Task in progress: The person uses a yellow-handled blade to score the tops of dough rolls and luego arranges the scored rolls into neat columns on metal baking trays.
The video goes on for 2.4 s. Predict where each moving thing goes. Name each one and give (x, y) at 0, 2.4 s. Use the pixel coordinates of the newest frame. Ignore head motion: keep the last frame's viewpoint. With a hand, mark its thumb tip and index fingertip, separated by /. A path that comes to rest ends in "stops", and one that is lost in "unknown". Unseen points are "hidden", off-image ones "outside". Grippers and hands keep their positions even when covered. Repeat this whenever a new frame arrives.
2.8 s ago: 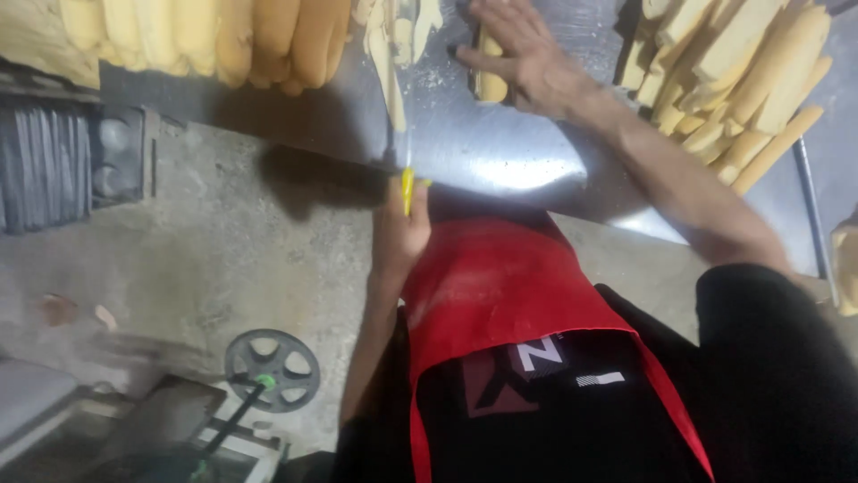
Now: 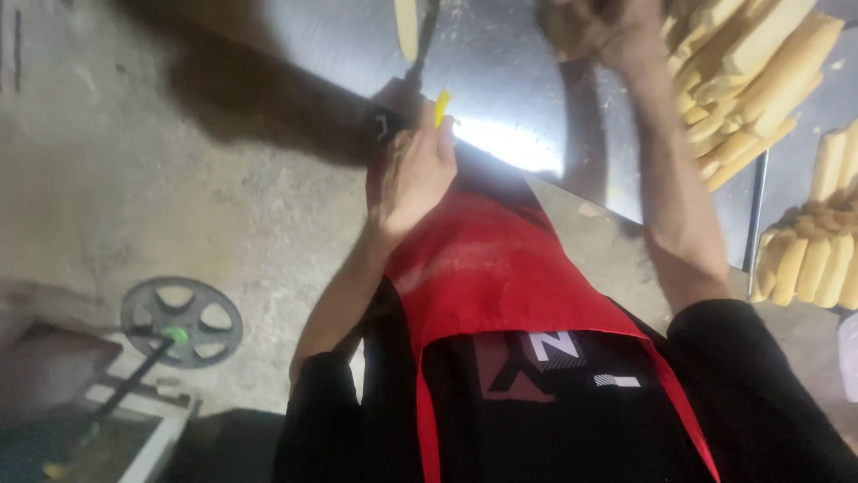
yellow-handled knife: (441, 102) (499, 76)
left hand: (447, 122)/(438, 92) (482, 113)/(481, 93)

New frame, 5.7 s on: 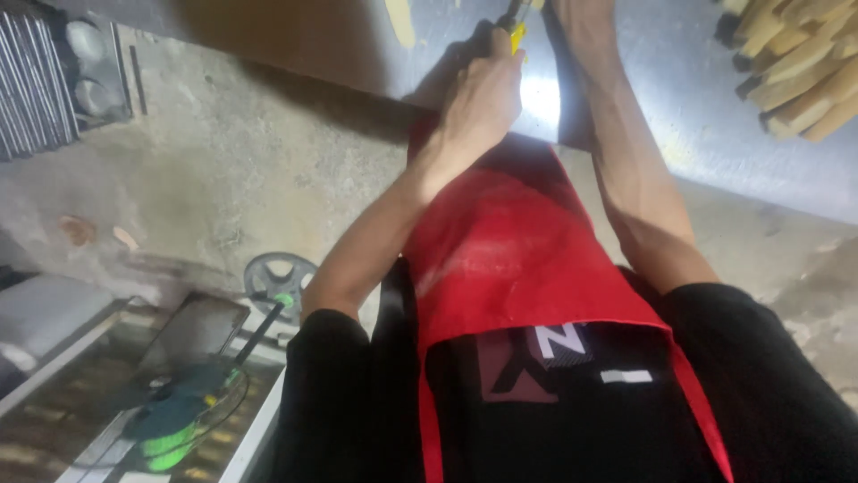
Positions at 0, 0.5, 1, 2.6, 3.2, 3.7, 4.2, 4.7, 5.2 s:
yellow-handled knife: (519, 27) (444, 185) (423, 133) (214, 88) stops
long golden bread roll: hidden hidden hidden (635, 109) (799, 37) hidden hidden hidden hidden
long pale bread roll: hidden hidden hidden (827, 70) (762, 99) stops
long golden bread roll: hidden hidden hidden hidden hidden hidden (655, 43) (752, 127) (792, 238)
left hand: (517, 59)/(505, 45) (426, 231)/(431, 210) (432, 169)/(427, 159) (632, 148)/(645, 73) (734, 75)/(818, 44) (776, 13)/outside outside outside outside

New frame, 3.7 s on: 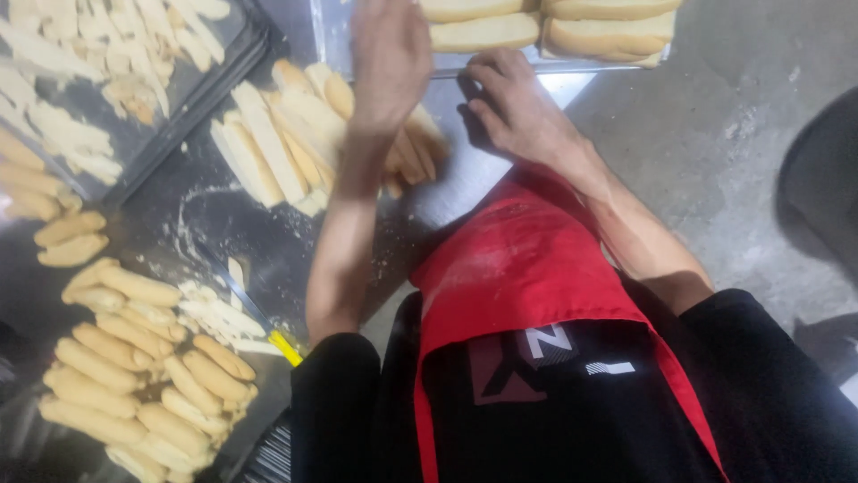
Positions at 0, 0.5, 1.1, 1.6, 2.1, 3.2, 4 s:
long golden bread roll: hidden (386, 102) (465, 75) (540, 111) (509, 30) hidden hidden
long pale bread roll: hidden (236, 136) (244, 133) outside hidden hidden hidden
left hand: (416, 15)/(417, 2) (265, 148)/(254, 141) (264, 148)/(275, 131) outside outside unknown
right hand: (476, 107)/(471, 72) (412, 134)/(401, 79) (469, 99)/(448, 63) (544, 115)/(515, 73) (524, 13)/outside (373, 84)/(375, 50) (338, 142)/(335, 92)

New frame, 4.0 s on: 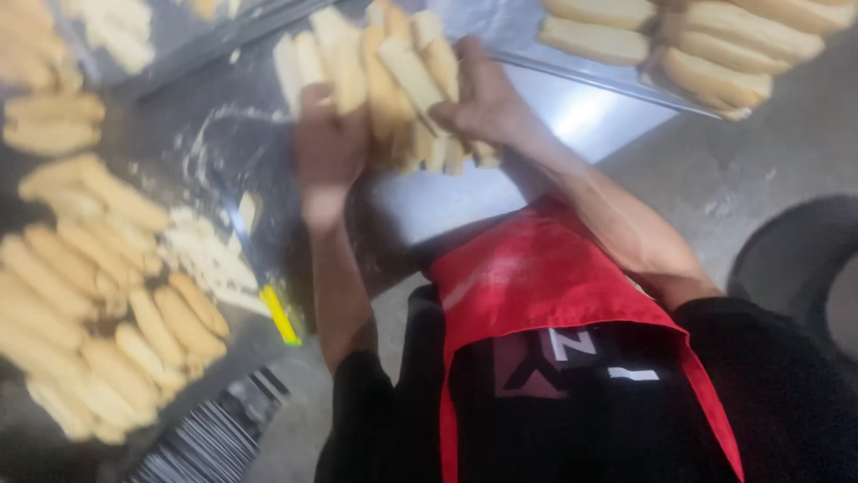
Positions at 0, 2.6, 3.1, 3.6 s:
left hand: (351, 108)/(338, 91) outside outside outside
right hand: (442, 106)/(452, 58) outside outside (587, 10)/outside

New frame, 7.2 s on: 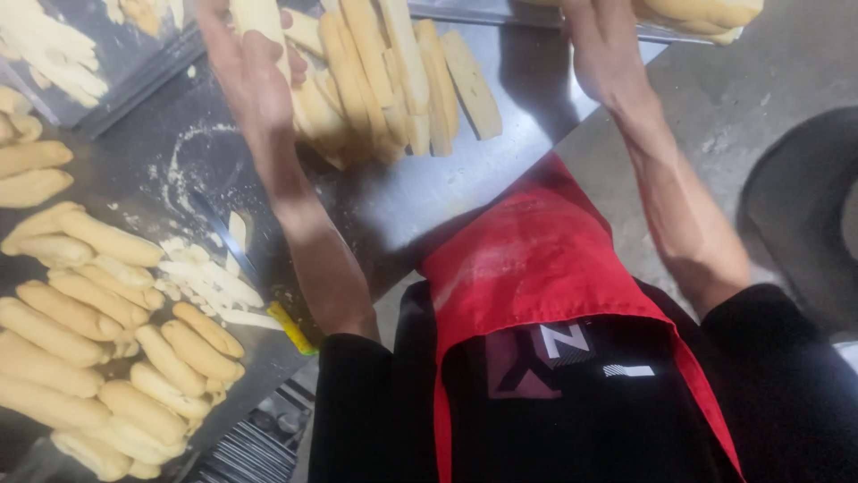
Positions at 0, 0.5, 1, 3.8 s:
long pale bread roll: (257, 27) (388, 16) (539, 57) (513, 35)
left hand: (268, 44)/outside (388, 12)/outside (512, 68)/(535, 29) outside
right hand: (578, 1)/(570, 14) (556, 14)/(554, 9) (675, 7)/outside (512, 38)/outside

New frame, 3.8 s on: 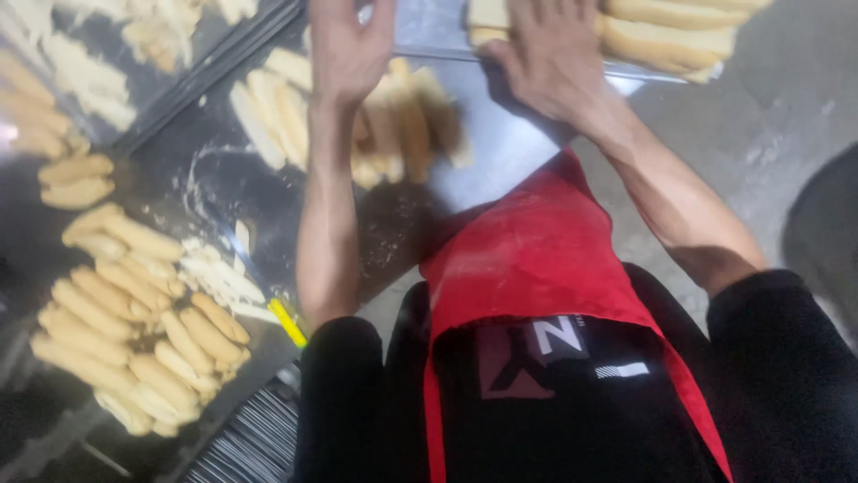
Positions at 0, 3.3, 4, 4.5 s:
right hand: (496, 42)/outside outside outside (486, 87)/(493, 51)

